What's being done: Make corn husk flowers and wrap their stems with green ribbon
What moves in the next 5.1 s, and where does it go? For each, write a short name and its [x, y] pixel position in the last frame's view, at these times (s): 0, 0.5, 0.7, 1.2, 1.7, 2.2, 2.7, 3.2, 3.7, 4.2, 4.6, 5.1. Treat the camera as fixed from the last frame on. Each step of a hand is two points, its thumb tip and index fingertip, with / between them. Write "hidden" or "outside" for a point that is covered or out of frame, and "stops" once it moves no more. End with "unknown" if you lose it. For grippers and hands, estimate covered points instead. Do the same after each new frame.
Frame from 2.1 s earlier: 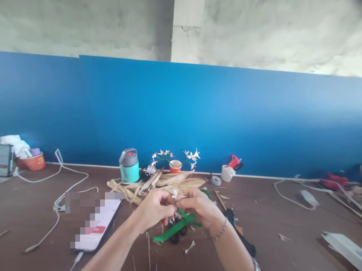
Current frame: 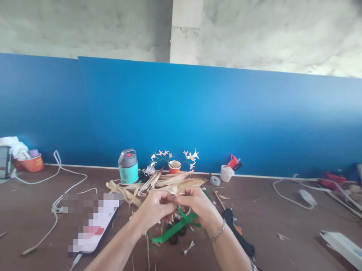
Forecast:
corn husk flower sprig: [175, 195] [173, 193] [173, 192] [177, 197] [178, 200] [175, 197] [174, 200] [178, 207] [179, 209] [175, 197] [172, 191] [178, 195]
green ribbon: [176, 227] [177, 226] [177, 225] [184, 221] [184, 220] [184, 220] [184, 220] [184, 221] [184, 221] [184, 221] [180, 222] [180, 223]
left hand: [179, 206]/[176, 209] [177, 204]/[177, 204] [179, 202]/[177, 205] [176, 199]/[174, 203] [176, 201]/[175, 207] [172, 198]/[173, 202] [175, 202]/[172, 208] [174, 207]/[177, 212] [177, 209]/[182, 215] [177, 202]/[176, 204] [179, 197]/[175, 200] [180, 208]/[177, 209]
right hand: [175, 200]/[181, 202] [174, 195]/[180, 198] [174, 196]/[180, 199] [184, 185]/[180, 185] [180, 195]/[187, 202] [181, 194]/[184, 200] [179, 199]/[183, 203] unknown

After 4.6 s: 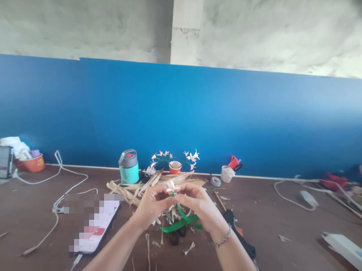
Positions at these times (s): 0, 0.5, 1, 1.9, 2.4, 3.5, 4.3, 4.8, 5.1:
corn husk flower sprig: [173, 191] [179, 196] [178, 195] [177, 196] [175, 193] [176, 193] [177, 196] [177, 196] [172, 189]
left hand: [180, 198]/[175, 201] [181, 209]/[178, 210] [180, 204]/[178, 210] [179, 209]/[175, 211] [179, 204]/[176, 208] [180, 207]/[177, 211] [178, 208]/[178, 213] [179, 208]/[175, 214] [176, 198]/[173, 206]
right hand: [176, 195]/[176, 193] [179, 199]/[175, 201] [177, 199]/[179, 202] [175, 201]/[181, 207] [174, 195]/[180, 202] [178, 199]/[181, 203] [177, 202]/[182, 204] [176, 203]/[181, 205] [179, 190]/[178, 196]

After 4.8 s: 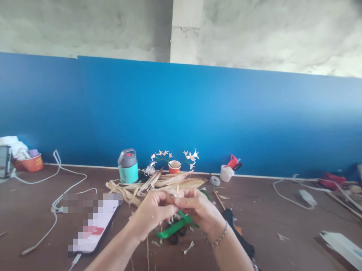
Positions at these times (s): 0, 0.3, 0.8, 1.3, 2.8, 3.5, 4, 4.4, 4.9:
corn husk flower sprig: [176, 196] [171, 188] [172, 191] [173, 192] [175, 193] [177, 194] [176, 192] [176, 193] [177, 195]
left hand: [179, 208]/[174, 213] [176, 197]/[173, 205] [175, 201]/[176, 208] [175, 198]/[176, 207] [178, 207]/[176, 211] [177, 207]/[174, 213] [177, 203]/[178, 208] [177, 204]/[174, 211] [177, 208]/[174, 211]
right hand: [175, 202]/[180, 204] [178, 189]/[177, 195] [172, 196]/[176, 200] [172, 195]/[177, 199] [172, 199]/[177, 202] [177, 199]/[179, 203] [175, 197]/[179, 201] [174, 198]/[179, 202] [174, 201]/[180, 203]

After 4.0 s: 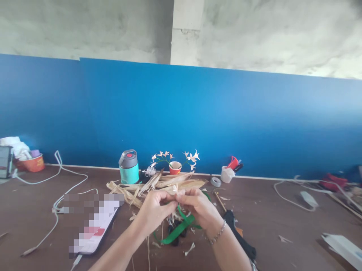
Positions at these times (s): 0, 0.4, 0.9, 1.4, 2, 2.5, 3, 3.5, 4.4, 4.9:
corn husk flower sprig: [176, 193] [177, 194] [178, 196] [177, 196] [177, 196] [169, 186] [173, 190] stops
left hand: [178, 204]/[179, 209] [178, 206]/[175, 212] [178, 209]/[174, 212] [178, 208]/[173, 212] [180, 212]/[174, 214] [175, 192]/[169, 203] [182, 198]/[176, 207] [179, 202]/[179, 209] [180, 203]/[177, 207] [180, 204]/[177, 206]

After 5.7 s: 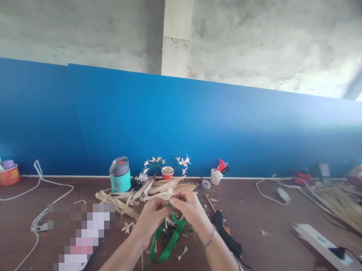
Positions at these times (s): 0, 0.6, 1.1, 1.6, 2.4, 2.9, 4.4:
corn husk flower sprig: [168, 197] [169, 197] [168, 198] [169, 199] [171, 203] stops
black hot glue gun: [225, 233] [225, 233] [225, 233] [221, 222] [193, 219] stops
left hand: [175, 208]/[173, 211] [172, 207]/[172, 211] [172, 208]/[169, 215] [172, 208]/[169, 214] [174, 212]/[172, 218] stops
right hand: [171, 201]/[172, 204] [171, 201]/[171, 203] [216, 212]/[213, 214] [230, 232]/[225, 221] [190, 226]/[195, 232] [188, 226]/[192, 231] [186, 226]/[190, 232]

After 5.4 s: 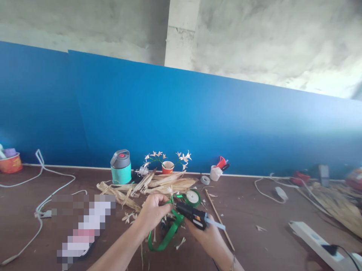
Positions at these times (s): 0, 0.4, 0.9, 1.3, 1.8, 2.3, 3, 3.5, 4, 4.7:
corn husk flower sprig: [171, 196] [171, 196] [171, 196] [172, 197] [172, 197] [171, 196] [170, 194] [171, 193] [175, 197] [178, 201]
black hot glue gun: [193, 214] [193, 214] [193, 214] [193, 214] [193, 215] [195, 214] [196, 245] [212, 207] [215, 212] [222, 223]
left hand: [173, 205]/[170, 210] [172, 205]/[170, 210] [171, 206]/[169, 211] [172, 207]/[170, 212] [172, 206]/[170, 212] [172, 205]/[170, 210] [172, 203]/[169, 209] [173, 203]/[169, 209] [180, 209]/[170, 213] [178, 222]/[170, 220]
right hand: [185, 219]/[189, 225] [185, 219]/[189, 226] [186, 220]/[190, 224] [186, 219]/[189, 223] [185, 220]/[189, 225] [187, 219]/[188, 221] [207, 249]/[198, 236] [217, 227]/[212, 215] [197, 205]/[194, 209] [179, 208]/[175, 209]

